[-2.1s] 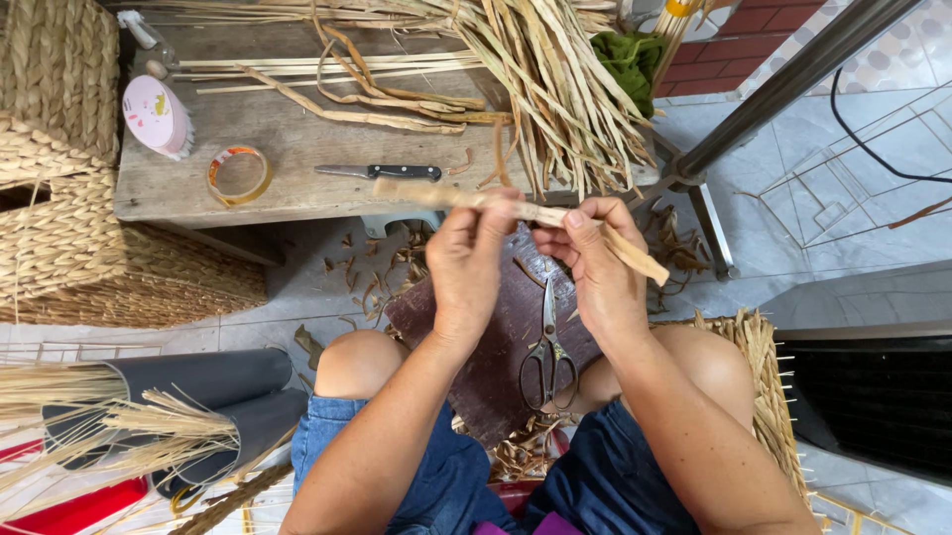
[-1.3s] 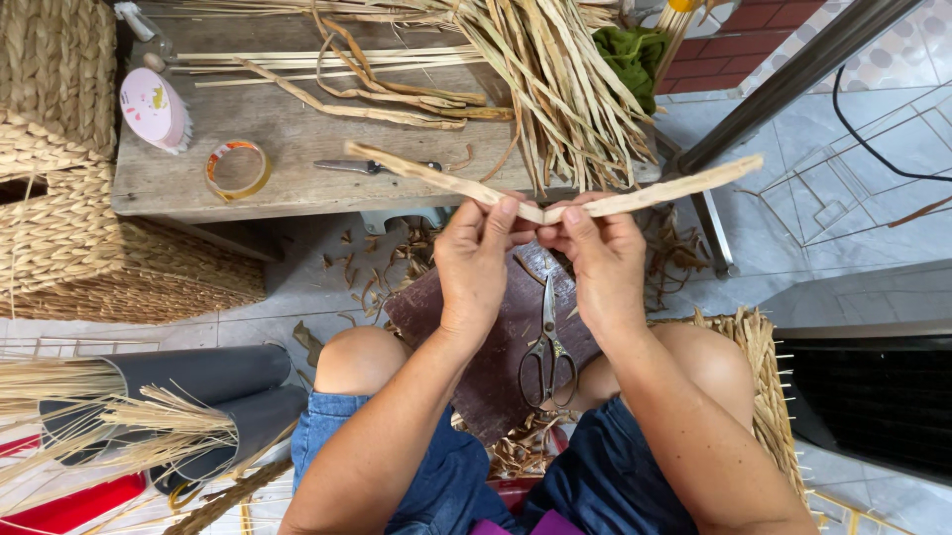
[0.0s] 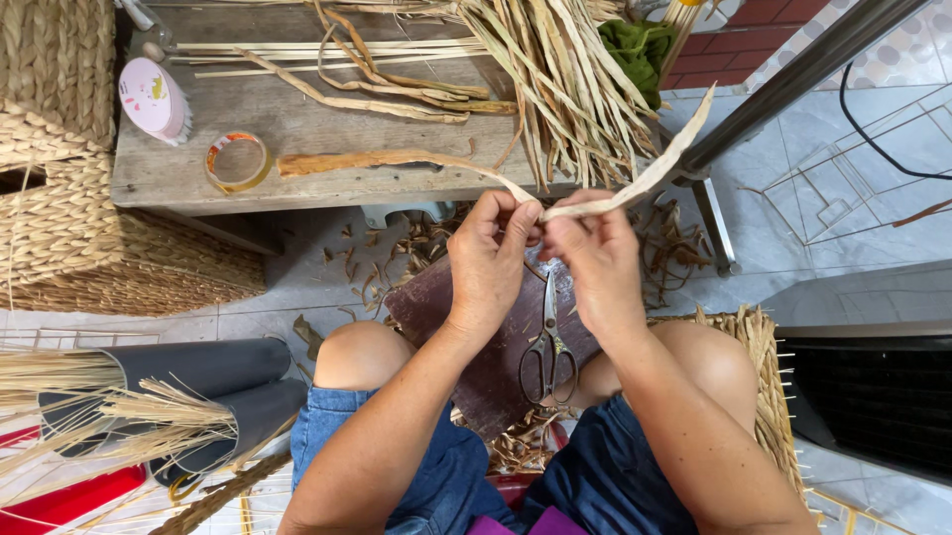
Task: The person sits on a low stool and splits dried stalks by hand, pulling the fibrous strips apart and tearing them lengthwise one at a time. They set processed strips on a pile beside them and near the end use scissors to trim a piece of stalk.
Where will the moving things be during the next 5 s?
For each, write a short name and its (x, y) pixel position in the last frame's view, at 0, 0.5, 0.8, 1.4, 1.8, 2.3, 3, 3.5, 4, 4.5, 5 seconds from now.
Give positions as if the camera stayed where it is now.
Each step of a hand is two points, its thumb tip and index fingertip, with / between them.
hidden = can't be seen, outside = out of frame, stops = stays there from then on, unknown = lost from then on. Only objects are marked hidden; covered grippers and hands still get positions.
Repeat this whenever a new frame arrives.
pale dried stalk: (540, 215) (544, 216) (539, 212) (548, 213) (544, 217) (503, 197) (519, 197) (512, 153) outside hidden hidden
tan dried stalk: (428, 100) (428, 100) (428, 100) (428, 100) (428, 100) (428, 100) (428, 100) (428, 100) (428, 100) (416, 81) (501, 23)
left hand: (531, 207)/(528, 215) (531, 207)/(535, 215) (523, 201)/(529, 212) (540, 212)/(534, 212) (521, 200)/(521, 205) (501, 189)/(503, 195) (527, 200)/(546, 211) (510, 183)/(508, 171) (472, 155)/(467, 141) (438, 137)/(434, 126) (453, 165)/(452, 152)
right hand: (565, 216)/(568, 207) (586, 208)/(587, 204) (567, 211)/(570, 208) (578, 205)/(575, 204) (563, 214)/(570, 204) (618, 192)/(614, 187) (520, 275)/(519, 274) (501, 170)/(485, 166) outside (407, 53)/(416, 42) outside

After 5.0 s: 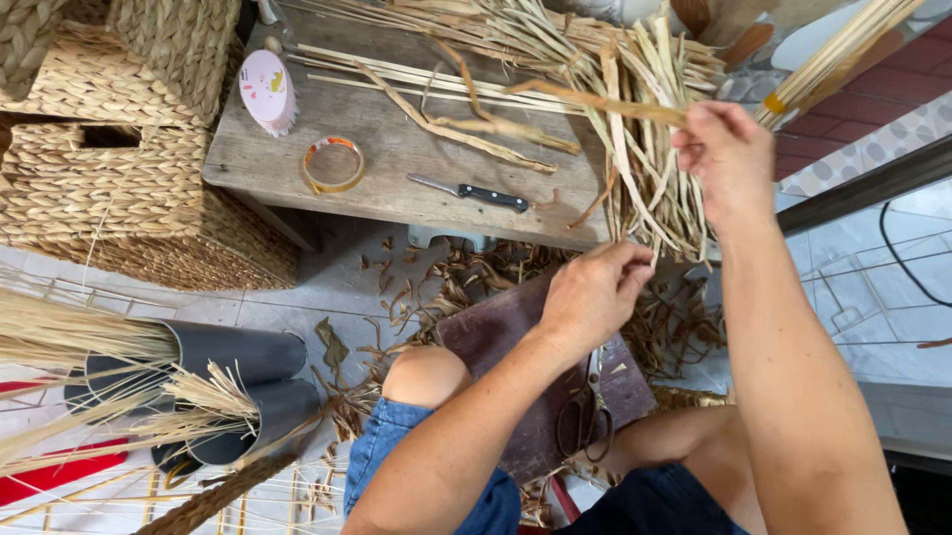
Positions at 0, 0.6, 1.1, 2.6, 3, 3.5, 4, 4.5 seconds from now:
tan dried stalk: (617, 107) (677, 309) (654, 314) (640, 309) (636, 319) (628, 287) (642, 302) (625, 292)
left hand: (649, 269)/(646, 255) (797, 380)/(788, 361) (798, 358)/(798, 342) (762, 344)/(752, 337) (773, 358)/(762, 348) (726, 313)/(726, 306) (762, 347)/(748, 307) (730, 318)/(727, 318)
right hand: (697, 109)/(694, 108) (819, 369)/(826, 335) (793, 350)/(807, 338) (774, 346)/(783, 334) (778, 332)/(771, 323) (801, 339)/(797, 324) (786, 332)/(785, 318) (774, 328)/(762, 319)

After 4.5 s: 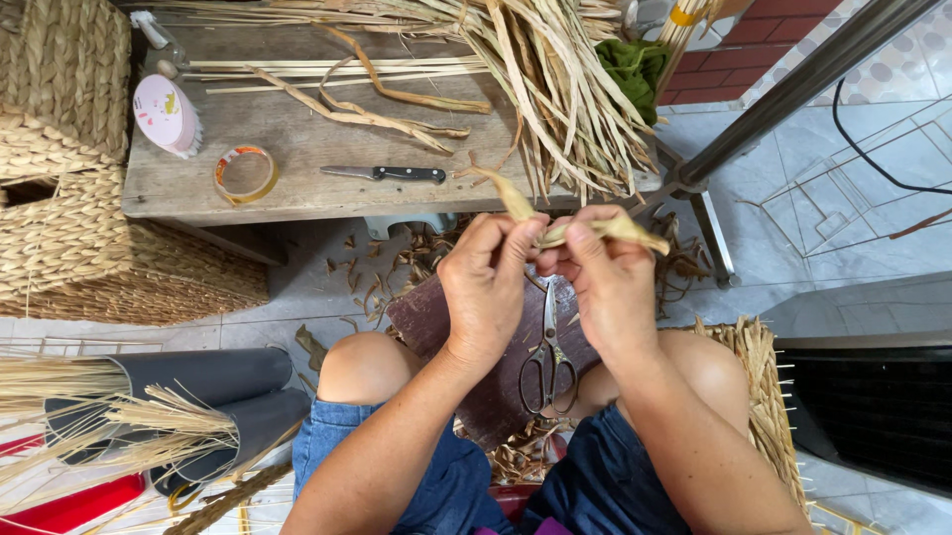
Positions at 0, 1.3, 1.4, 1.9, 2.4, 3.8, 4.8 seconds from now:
tan dried stalk: (550, 235) (546, 233) (544, 239) (538, 244) (530, 240) (569, 183) (535, 238)
left hand: (531, 223)/(534, 226) (540, 246)/(529, 236) (535, 240)/(529, 236) (519, 222)/(514, 228) (510, 220)/(511, 227) (532, 207)/(538, 217) (520, 222)/(518, 227)
right hand: (582, 225)/(577, 220) (572, 231)/(568, 225) (573, 227)/(569, 226) (572, 230)/(567, 230) (584, 227)/(574, 226) (549, 219)/(539, 224) (582, 217)/(572, 217)

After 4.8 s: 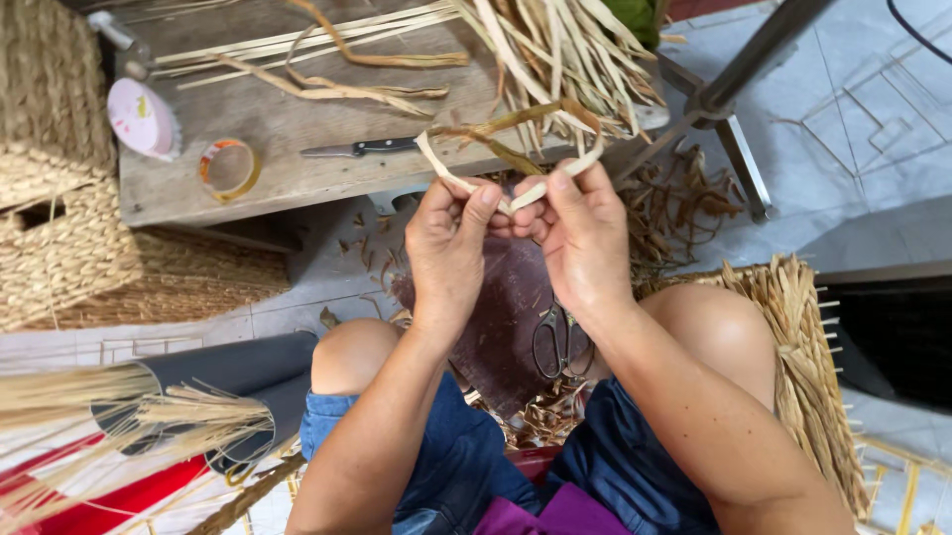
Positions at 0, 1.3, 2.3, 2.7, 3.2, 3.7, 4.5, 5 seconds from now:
tan dried stalk: (509, 207) (523, 208) (529, 204) (508, 222) (409, 208) (437, 200) hidden hidden
curved brown dried stalk: (357, 59) (357, 59) (357, 59) (357, 59) (357, 59) (357, 59) (317, 34) outside
left hand: (489, 190)/(489, 195) (487, 194)/(494, 199) (535, 237)/(529, 241) (497, 201)/(534, 216) (349, 133)/(382, 137) (406, 116)/(439, 117) (393, 92)/(399, 83) (355, 68)/(360, 61)
right hand: (560, 175)/(550, 176) (566, 177)/(563, 174) (541, 207)/(517, 204) (520, 251)/(506, 262) (521, 307)/(525, 326) (491, 248)/(476, 221) (372, 19)/outside (341, 6)/outside

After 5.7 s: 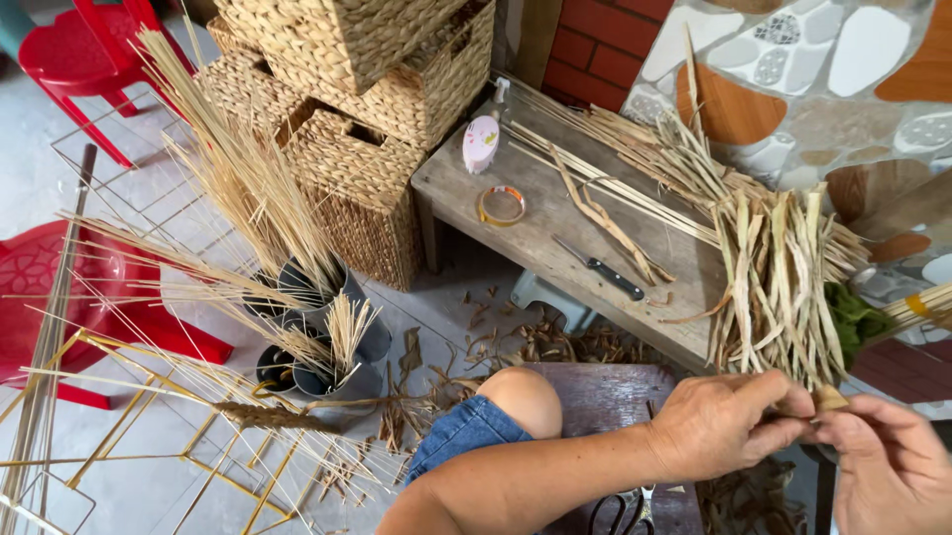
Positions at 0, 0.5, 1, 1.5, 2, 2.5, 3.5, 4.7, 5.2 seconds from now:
curved brown dried stalk: (823, 404) (807, 399) (782, 386) (781, 391) (767, 378) (762, 375) (765, 376) (717, 384) (750, 388)
left hand: (799, 431)/(784, 410) (810, 416)/(793, 399) (770, 396)/(757, 387) (775, 407)/(752, 398) (768, 385)/(756, 372) (771, 389)/(756, 379) (757, 376)/(748, 359) (730, 379)/(729, 373) (758, 389)/(749, 379)
right hand: (841, 412)/(846, 411) (817, 408)/(817, 406) (785, 396)/(787, 397) (787, 393)/(785, 393) (779, 383)/(783, 375) (782, 378)/(775, 379) (789, 388)/(786, 390) (782, 407)/(776, 397) (795, 399)/(792, 396)

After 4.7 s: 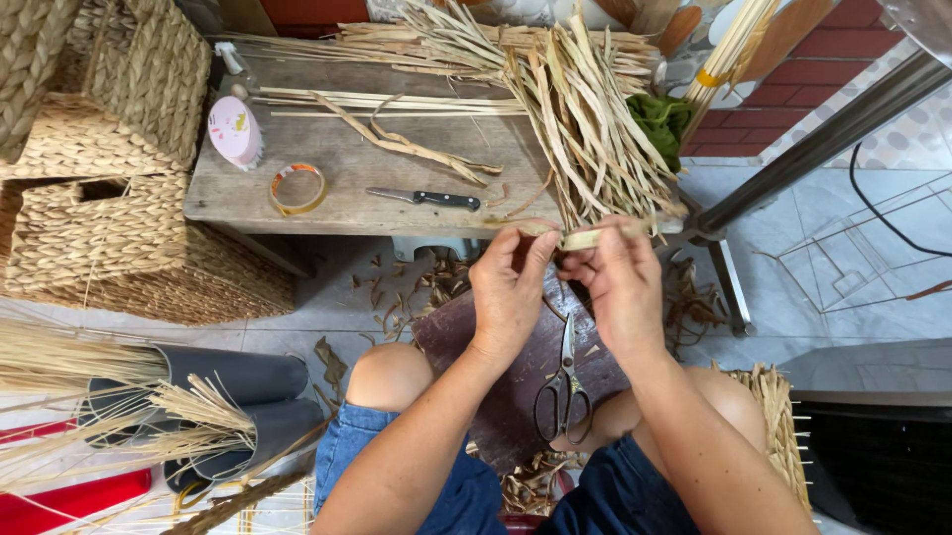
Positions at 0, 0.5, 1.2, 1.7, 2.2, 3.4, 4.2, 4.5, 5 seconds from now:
curved brown dried stalk: (565, 239) (580, 231) (586, 233) (580, 231) (583, 233) (574, 233) (558, 245) stops
left hand: (549, 239)/(548, 233) (572, 235)/(563, 230) (576, 241)/(555, 221) (563, 226)/(562, 222) (572, 231)/(564, 236) (564, 230)/(554, 233) (553, 244)/(544, 247) (545, 238)/(541, 245) (543, 239)/(541, 247)
right hand: (603, 238)/(596, 231) (611, 224)/(609, 222) (605, 227)/(599, 232) (588, 232)/(586, 229) (608, 222)/(605, 223) (601, 228)/(602, 234) (589, 237)/(590, 233) (575, 245)/(578, 236) (590, 241)/(591, 233)

